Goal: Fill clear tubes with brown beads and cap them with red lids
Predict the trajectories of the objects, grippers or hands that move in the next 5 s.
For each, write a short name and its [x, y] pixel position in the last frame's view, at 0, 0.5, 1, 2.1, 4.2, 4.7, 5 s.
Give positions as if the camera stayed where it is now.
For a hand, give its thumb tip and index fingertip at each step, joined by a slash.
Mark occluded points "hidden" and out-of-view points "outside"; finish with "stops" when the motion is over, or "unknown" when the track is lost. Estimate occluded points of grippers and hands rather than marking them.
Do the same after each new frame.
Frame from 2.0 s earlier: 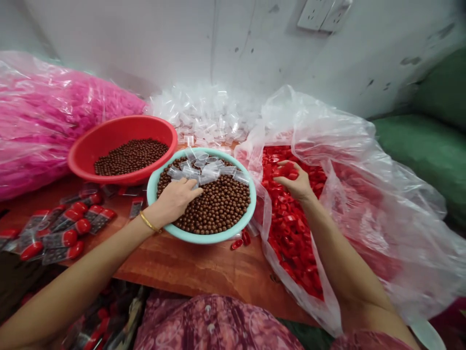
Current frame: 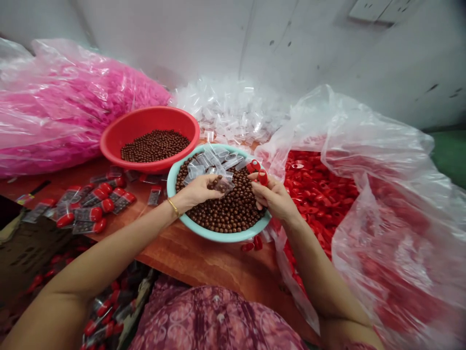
clear plastic tube: hidden hidden hidden [194, 181] [194, 181] [206, 182] [214, 182]
red lid: [262, 178] [248, 175] [256, 180] [226, 180] hidden hidden hidden
left hand: [224, 195]/[229, 186] [218, 196]/[225, 189] [231, 195]/[234, 192] [229, 200]/[224, 193] [79, 254]/[87, 247] [210, 180]/[197, 178] [205, 194]/[203, 199]
right hand: [252, 183]/[249, 178] [250, 179]/[244, 180] [258, 183]/[252, 183] [231, 184]/[220, 175] [262, 185]/[258, 182] [251, 186]/[248, 186] [252, 186]/[250, 185]

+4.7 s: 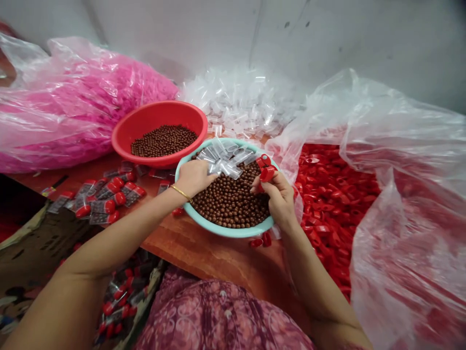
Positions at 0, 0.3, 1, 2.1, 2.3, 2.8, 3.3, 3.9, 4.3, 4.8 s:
clear plastic tube: [214, 177] [222, 177] [243, 178] [241, 179] [235, 173] [238, 183] [240, 190] [246, 191] [163, 169] hidden
red lid: [267, 174] [265, 171] [264, 170] [252, 169] [257, 165] [245, 176] [247, 189] [252, 189] [168, 169] hidden
left hand: [218, 175]/[205, 173] [213, 189]/[211, 194] [247, 189]/[248, 181] [248, 191]/[247, 182] [245, 188]/[245, 178] [244, 195]/[242, 190] [239, 203]/[238, 201] [248, 199]/[246, 195] [179, 168]/[168, 165] [226, 176]/[232, 177]
right hand: [261, 181]/[258, 181] [262, 181]/[260, 180] [265, 178]/[255, 171] [256, 175]/[248, 165] [260, 173]/[253, 159] [248, 184]/[237, 172] [252, 189]/[240, 183] [268, 157]/[241, 140] [266, 169]/[267, 168] [259, 173]/[261, 171]

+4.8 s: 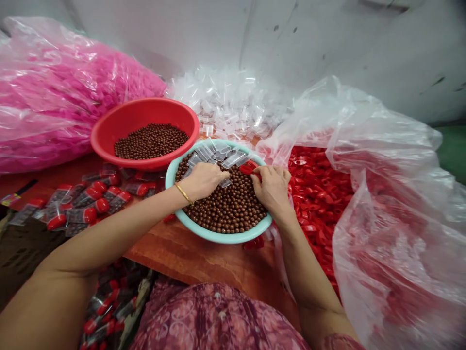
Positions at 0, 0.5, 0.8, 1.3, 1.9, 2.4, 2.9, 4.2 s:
clear plastic tube: [224, 181] [224, 185] [228, 182] [234, 176] [233, 177] [232, 185] [233, 202] hidden
red lid: [248, 169] [247, 174] [254, 171] [260, 171] [243, 173] [240, 183] [242, 202] hidden
left hand: [219, 179]/[224, 180] [225, 188]/[218, 183] [221, 190]/[220, 190] [237, 186]/[238, 177] [240, 186]/[241, 180] [235, 196]/[232, 190] [233, 208]/[232, 197] [224, 190]/[224, 189]
right hand: [252, 175]/[253, 173] [254, 177]/[253, 174] [258, 178]/[257, 176] [259, 179]/[256, 167] [247, 183]/[240, 168] [251, 172]/[238, 179] [243, 163]/[221, 151] [260, 176]/[259, 174]

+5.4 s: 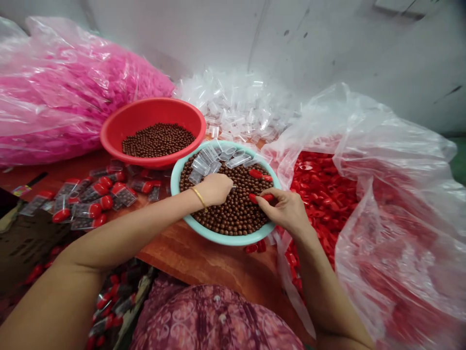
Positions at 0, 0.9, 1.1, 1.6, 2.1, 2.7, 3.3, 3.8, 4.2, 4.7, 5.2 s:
clear plastic tube: hidden [238, 178] [236, 182] [241, 194] [232, 204] [193, 213] [145, 225] hidden hidden hidden hidden
clear plastic tube: hidden hidden hidden [213, 170] [213, 170] [213, 170] [224, 186] [229, 181] [234, 177] [225, 184] [239, 174]
red lid: [256, 198] [246, 172] [243, 176] [248, 193] [239, 204] hidden hidden hidden hidden hidden hidden
red lid: hidden hidden hidden hidden [254, 174] [251, 170] [255, 170] [265, 168] [261, 169] [263, 169] [262, 173]
left hand: [226, 189]/[226, 190] [246, 191]/[244, 182] [244, 192]/[242, 187] [241, 204]/[236, 200] [234, 211]/[232, 204] [153, 178]/[153, 171] [222, 185]/[221, 184] [230, 189]/[232, 189] [239, 184]/[240, 178] [223, 187]/[221, 189] [241, 186]/[241, 180]
right hand: [256, 197]/[258, 201] [253, 177]/[243, 166] [247, 184]/[238, 171] [261, 169]/[239, 171] [245, 173]/[226, 159] [253, 174]/[254, 172] [257, 174]/[252, 171] [261, 173]/[259, 168] [270, 170]/[264, 171] [270, 173]/[261, 169] [267, 176]/[258, 170]

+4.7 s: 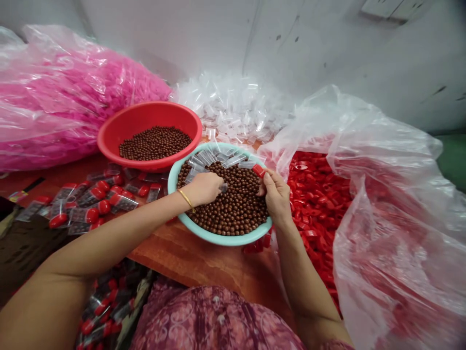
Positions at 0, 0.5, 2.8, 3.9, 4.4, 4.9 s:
clear plastic tube: [222, 186] [235, 175] [233, 177] [233, 181] [233, 186] [233, 187]
red lid: [258, 170] [257, 174] [251, 168] [237, 173] [237, 179] [237, 182]
left hand: [220, 188]/[219, 190] [237, 187]/[238, 181] [243, 191]/[238, 182] [240, 194]/[241, 185] [235, 193]/[232, 192] [236, 196]/[231, 197]
right hand: [265, 174]/[257, 170] [263, 176]/[253, 170] [251, 179]/[249, 160] [243, 175]/[232, 169] [240, 187]/[230, 174] [240, 190]/[231, 176]

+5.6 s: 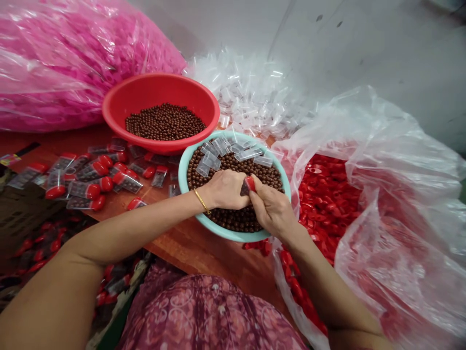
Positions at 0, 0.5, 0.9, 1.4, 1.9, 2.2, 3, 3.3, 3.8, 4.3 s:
clear plastic tube: [204, 167] [204, 167] [204, 167] [204, 167] [204, 167] [207, 168] [216, 184] [223, 183] [232, 179] [242, 175]
red lid: [250, 183] [259, 195] [251, 197] hidden hidden hidden hidden hidden hidden hidden
handful of red lids: hidden hidden hidden [329, 211] [323, 188] [322, 168] [268, 176] [248, 174] [269, 180] [269, 180]
left hand: [249, 194]/[242, 189] [251, 205]/[250, 194] [244, 202]/[244, 191] unknown
right hand: [251, 193]/[244, 173] [281, 155]/[250, 148] [266, 162]/[245, 147] [296, 218]/[316, 197] [307, 182]/[309, 187] [300, 169]/[307, 167] [265, 186]/[267, 170] [257, 180]/[250, 176] [279, 165]/[270, 160] [281, 170]/[270, 169]

